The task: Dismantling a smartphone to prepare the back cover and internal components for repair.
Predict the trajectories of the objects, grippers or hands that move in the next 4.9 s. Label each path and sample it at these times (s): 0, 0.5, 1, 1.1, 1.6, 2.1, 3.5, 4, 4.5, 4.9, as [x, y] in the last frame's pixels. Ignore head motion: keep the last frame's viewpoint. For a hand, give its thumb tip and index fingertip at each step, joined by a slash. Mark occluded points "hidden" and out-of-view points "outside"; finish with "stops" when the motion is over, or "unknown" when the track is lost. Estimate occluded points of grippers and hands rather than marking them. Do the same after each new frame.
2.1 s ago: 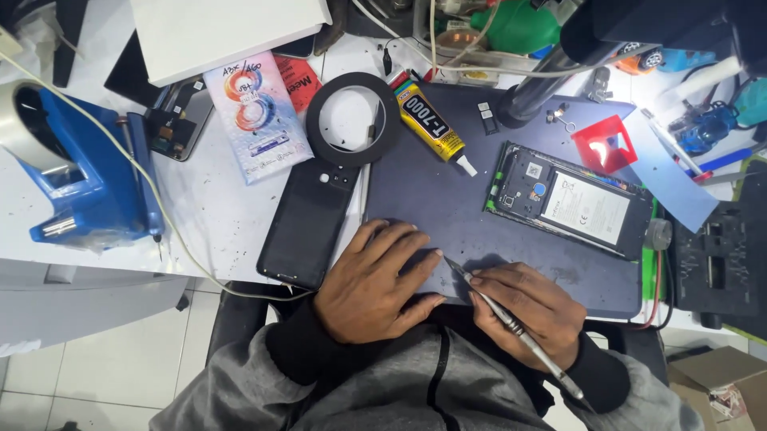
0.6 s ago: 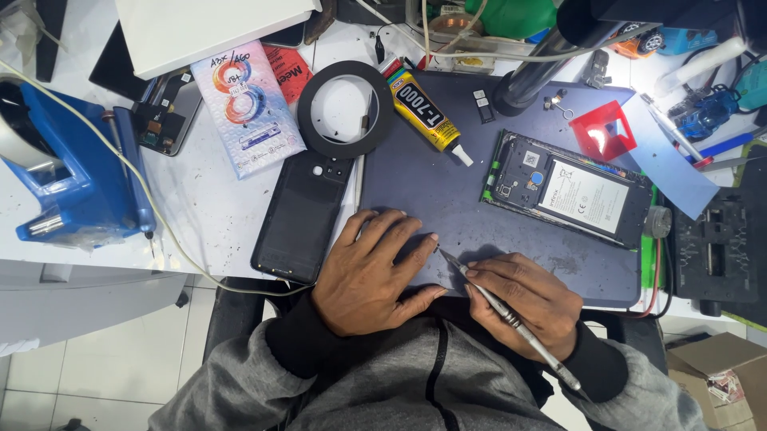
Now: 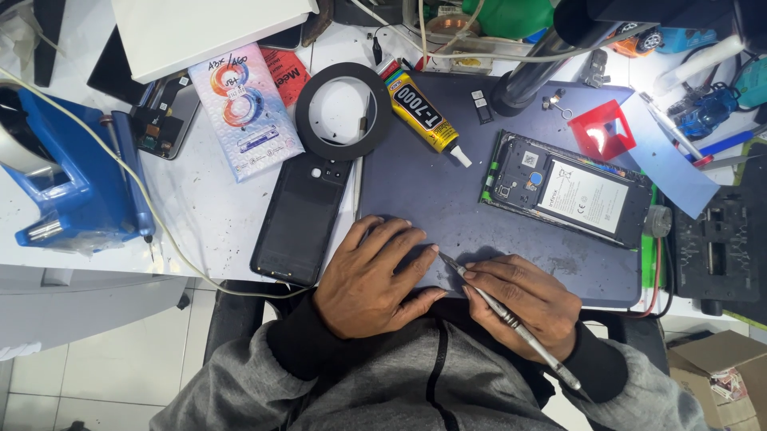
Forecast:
silver precision knife: [509, 318] [515, 316] [507, 311] [513, 313] [514, 317] [509, 309] [526, 306] stops

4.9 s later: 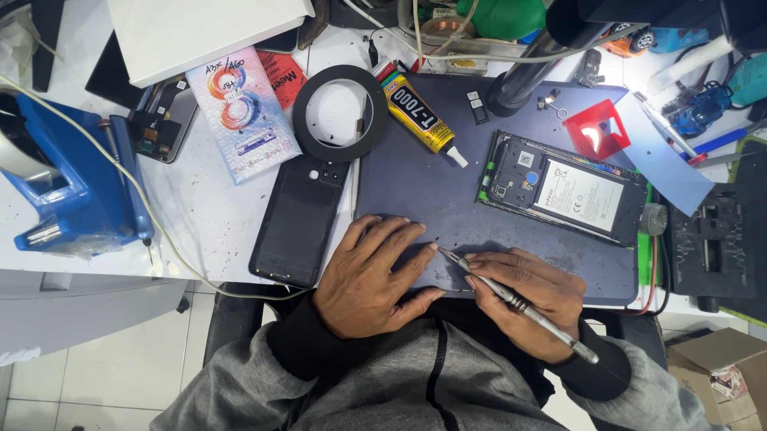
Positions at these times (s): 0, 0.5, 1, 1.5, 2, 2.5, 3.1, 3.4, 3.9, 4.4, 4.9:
silver precision knife: [518, 304] [524, 302] [657, 239] [651, 227] [599, 253] [564, 258] [584, 260] [578, 249] [637, 248] [649, 234] [632, 245]
opened smartphone with exposed battery: [562, 190] [562, 190] [562, 190] [558, 192] [510, 217] [504, 226] [518, 209] [530, 203] [551, 189] [571, 169] [543, 192]
black and green bubble-wrap package: [484, 188] [484, 188] [484, 188] hidden hidden hidden [511, 252] [523, 279] [523, 279] [514, 232] [503, 188]
left hand: [445, 291]/[432, 247] [446, 291]/[433, 235] [484, 235]/[493, 184] [510, 228]/[529, 166] [479, 250]/[489, 184] [477, 252]/[487, 181] [482, 251]/[493, 177] [488, 193]/[495, 174] [510, 175]/[474, 117] [482, 240]/[471, 171] [496, 180]/[472, 131]
right hand: [464, 277]/[468, 269] [469, 279]/[474, 267] [613, 217]/[614, 192] [569, 232]/[610, 175] [555, 244]/[573, 192] [528, 275]/[537, 205] [562, 252]/[559, 218] [572, 241]/[567, 223] [595, 214]/[650, 209] [625, 196]/[654, 210] [580, 229]/[636, 207]

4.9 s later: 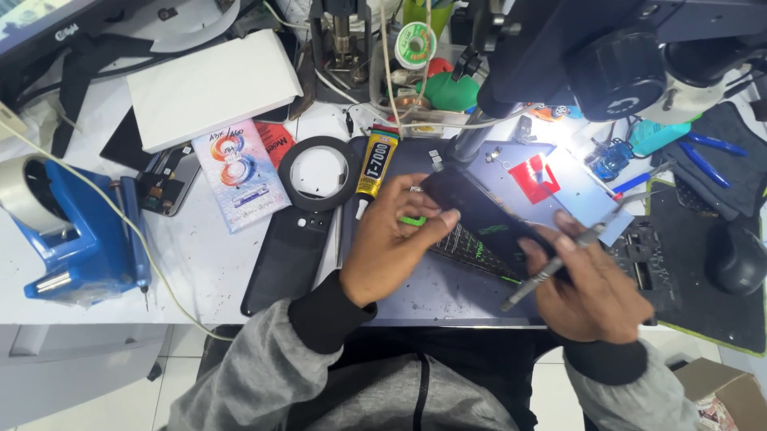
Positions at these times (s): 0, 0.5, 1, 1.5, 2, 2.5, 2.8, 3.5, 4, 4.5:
silver precision knife: [558, 260] [569, 269] [578, 182] [533, 164] [534, 182] [530, 200] [530, 208] [524, 213] stops
opened smartphone with exposed battery: [489, 224] [424, 234] [427, 173] [429, 168] stops
left hand: [449, 215]/[430, 180] [409, 185]/[391, 151] [430, 129]/[416, 87] [434, 132]/[420, 78] [429, 130]/[414, 82] [423, 144]/[414, 109] [424, 142]/[412, 112] [424, 138]/[409, 112] [423, 138]/[408, 112] [423, 141]/[410, 98]
right hand: [522, 253]/[553, 228] [532, 242]/[525, 205] [504, 170]/[502, 155] [482, 167]/[484, 152] [479, 169]/[480, 153] [474, 174]/[471, 165] [470, 182]/[471, 169] stops

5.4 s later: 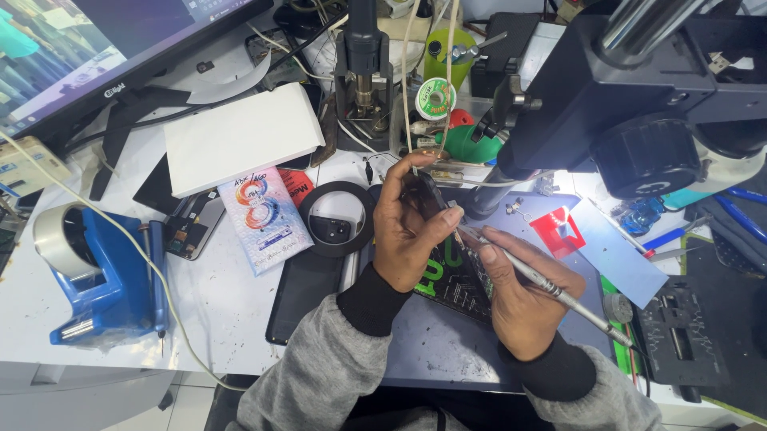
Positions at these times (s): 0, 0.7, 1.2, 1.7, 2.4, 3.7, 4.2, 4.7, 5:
silver precision knife: [545, 284] [548, 274] [548, 290] [547, 290] [548, 291] [504, 388] stops
opened smartphone with exposed battery: [451, 236] [453, 235] [452, 236] [453, 237] [453, 238] [430, 234] stops
left hand: [457, 209]/[433, 163] [437, 204]/[433, 160] [444, 204]/[433, 165] [445, 204]/[434, 165] [445, 205]/[434, 167] [435, 201]/[419, 171] stops
right hand: [485, 245]/[492, 229] [496, 238]/[498, 218] [486, 246]/[493, 232] [485, 245]/[491, 231] [485, 247]/[492, 233] [445, 352]/[451, 345] stops

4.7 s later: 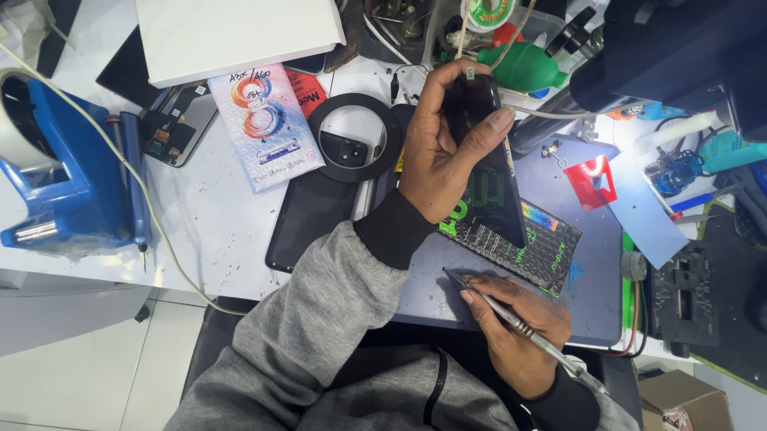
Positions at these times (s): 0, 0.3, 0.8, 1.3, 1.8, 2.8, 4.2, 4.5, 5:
silver precision knife: [524, 328] [527, 330] [523, 327] [524, 329] [621, 340] [644, 218] [643, 220] [640, 220] [678, 215]
opened smartphone with exposed battery: [487, 160] [485, 161] [486, 160] [486, 160] [499, 167] [505, 168] stops
left hand: [504, 117]/[486, 76] [504, 119]/[488, 77] [504, 119]/[488, 77] [504, 117]/[488, 76] [510, 122]/[498, 82] [514, 129]/[506, 89] [519, 131]/[513, 81] [533, 154]/[517, 81] [533, 149]/[513, 83]
right hand: [464, 292]/[471, 281] [466, 291]/[472, 282] [463, 290]/[469, 281] [464, 292]/[471, 283] [547, 297]/[554, 287] [563, 182]/[563, 175] [561, 181]/[560, 175] [562, 182]/[563, 173] [600, 166]/[591, 160]

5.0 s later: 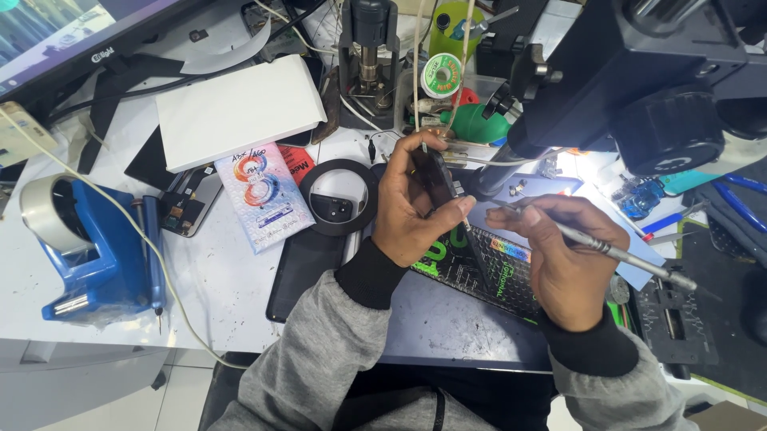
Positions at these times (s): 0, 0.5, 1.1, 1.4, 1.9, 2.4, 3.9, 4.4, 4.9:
silver precision knife: [596, 243] [546, 261] [571, 254] [558, 330] [517, 352] [510, 352] stops
left hand: [470, 199]/[445, 149] [465, 197]/[450, 154] [462, 204]/[446, 159] [450, 181]/[435, 149] stops
right hand: [525, 208]/[522, 203] [479, 224]/[472, 216] [515, 207]/[508, 199] [492, 324]/[492, 315] [447, 337]/[454, 328] stops

